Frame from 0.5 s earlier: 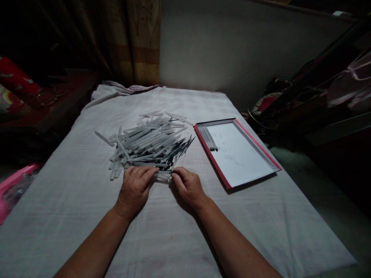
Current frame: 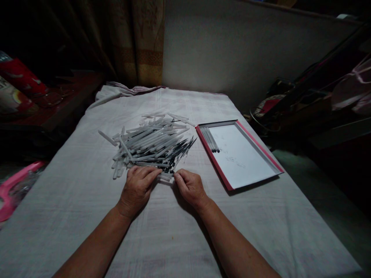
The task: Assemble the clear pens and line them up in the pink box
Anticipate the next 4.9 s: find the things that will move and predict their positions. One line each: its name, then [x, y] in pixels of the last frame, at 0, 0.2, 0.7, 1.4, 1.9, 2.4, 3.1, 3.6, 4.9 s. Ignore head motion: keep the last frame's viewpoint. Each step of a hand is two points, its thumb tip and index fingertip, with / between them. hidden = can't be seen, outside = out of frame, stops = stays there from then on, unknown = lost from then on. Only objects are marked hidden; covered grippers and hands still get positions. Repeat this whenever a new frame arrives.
clear pen with black end: [163, 177] [163, 177] [164, 177] [159, 171] [157, 174] [158, 178] [159, 184] [158, 178] [213, 140]
clear pen cap: hidden hidden [119, 171] [120, 173] [130, 173] [140, 179] [150, 186] [147, 178] hidden
left hand: [155, 178]/[162, 172] [155, 178]/[162, 171] [157, 181]/[165, 174] [123, 172]/[119, 172] [134, 176]/[133, 172] [142, 181]/[142, 177] [152, 187]/[153, 185] [148, 181]/[150, 172] [144, 175]/[145, 169]
right hand: [175, 174]/[176, 184] [175, 174]/[173, 180] [170, 179]/[168, 170] [179, 173]/[175, 174] [177, 175]/[171, 174] [176, 177]/[169, 177] [172, 186]/[166, 186] [175, 179]/[170, 180] [218, 151]/[214, 143]

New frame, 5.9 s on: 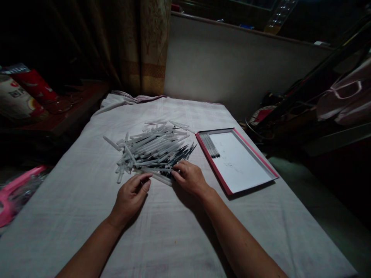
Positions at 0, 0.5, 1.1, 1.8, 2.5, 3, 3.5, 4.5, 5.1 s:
clear pen with black end: [161, 179] [159, 183] [155, 180] [157, 178] [157, 178] [152, 176] [153, 178] [157, 179] [158, 179]
thin black ink refill: hidden hidden [186, 156] [192, 158] [186, 165] [176, 173] [174, 176] [173, 180] [172, 180]
left hand: [149, 183]/[151, 176] [154, 188]/[157, 181] [152, 185]/[154, 178] [152, 185]/[154, 179] [152, 185]/[153, 180] [144, 182]/[150, 175] [146, 184]/[152, 177] [149, 185]/[155, 178] [149, 184]/[155, 178]
right hand: [172, 172]/[171, 173] [179, 176]/[176, 179] [192, 154]/[189, 155] [205, 149]/[205, 151] [195, 158]/[197, 160] [178, 175]/[172, 173] [174, 178]/[173, 178] [176, 178]/[175, 176] [173, 182]/[173, 178]

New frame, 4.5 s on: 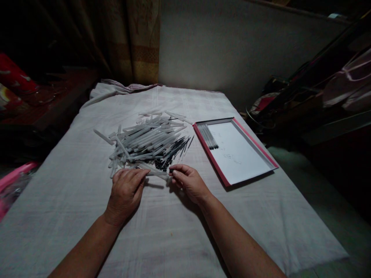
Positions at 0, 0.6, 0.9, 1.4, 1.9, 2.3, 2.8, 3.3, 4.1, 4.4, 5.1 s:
right hand: [170, 172]/[170, 170] [168, 176]/[168, 172] [168, 177]/[166, 173] [171, 175]/[166, 176] [171, 172]/[173, 184] [172, 175]/[171, 182] [173, 176]/[171, 180] [172, 177]/[170, 177] [173, 179]/[170, 175] [172, 177]/[173, 185] [173, 177]/[171, 181]

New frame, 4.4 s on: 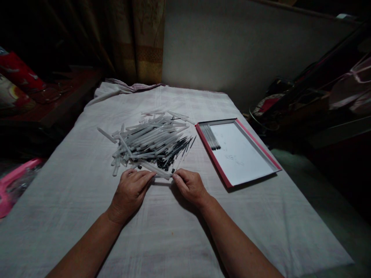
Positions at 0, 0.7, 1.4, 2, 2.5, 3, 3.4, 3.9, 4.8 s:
clear pen with black end: [158, 175] [158, 175] [155, 175] [161, 170] [160, 171] [161, 180] [161, 182] [159, 181] [220, 133]
clear pen cap: hidden hidden hidden [132, 167] [139, 171] [146, 183] [148, 184] [147, 183] hidden
left hand: [149, 181]/[155, 175] [149, 181]/[156, 175] [146, 178]/[149, 170] [133, 168]/[131, 165] [140, 174]/[141, 169] [149, 185]/[150, 183] [152, 186]/[151, 187] [151, 185]/[151, 187] [148, 176]/[148, 169]
right hand: [174, 176]/[174, 184] [174, 176]/[172, 180] [170, 179]/[167, 179] [178, 174]/[174, 172] [178, 175]/[172, 174] [174, 181]/[169, 178] [173, 182]/[167, 184] [171, 182]/[166, 184] [226, 136]/[223, 134]

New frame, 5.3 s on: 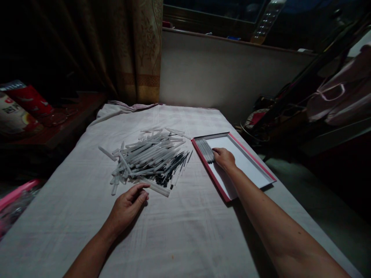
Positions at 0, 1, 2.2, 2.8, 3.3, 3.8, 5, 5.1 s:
clear pen barrel: [158, 190] [154, 191] [152, 193] [149, 192] [150, 193] [147, 192] [154, 190] [154, 189]
thin black ink refill: hidden hidden [184, 167] [186, 170] [179, 180] [172, 182] [170, 187] [171, 187]
right hand: [214, 152]/[211, 150] [165, 199]/[169, 195] [183, 174]/[179, 175] [191, 167]/[189, 162] [182, 176]/[185, 173] [176, 186]/[170, 181] [172, 185]/[172, 184] [172, 186]/[171, 184]

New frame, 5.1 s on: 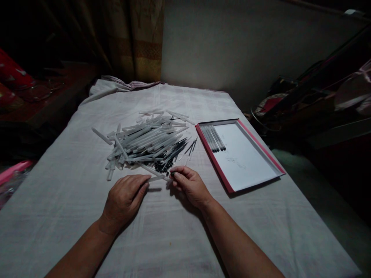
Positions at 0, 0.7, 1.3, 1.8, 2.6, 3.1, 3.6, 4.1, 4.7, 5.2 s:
right hand: [172, 175]/[171, 173] [176, 174]/[173, 172] [171, 175]/[172, 173] [167, 181]/[169, 175] [168, 180]/[167, 185] stops

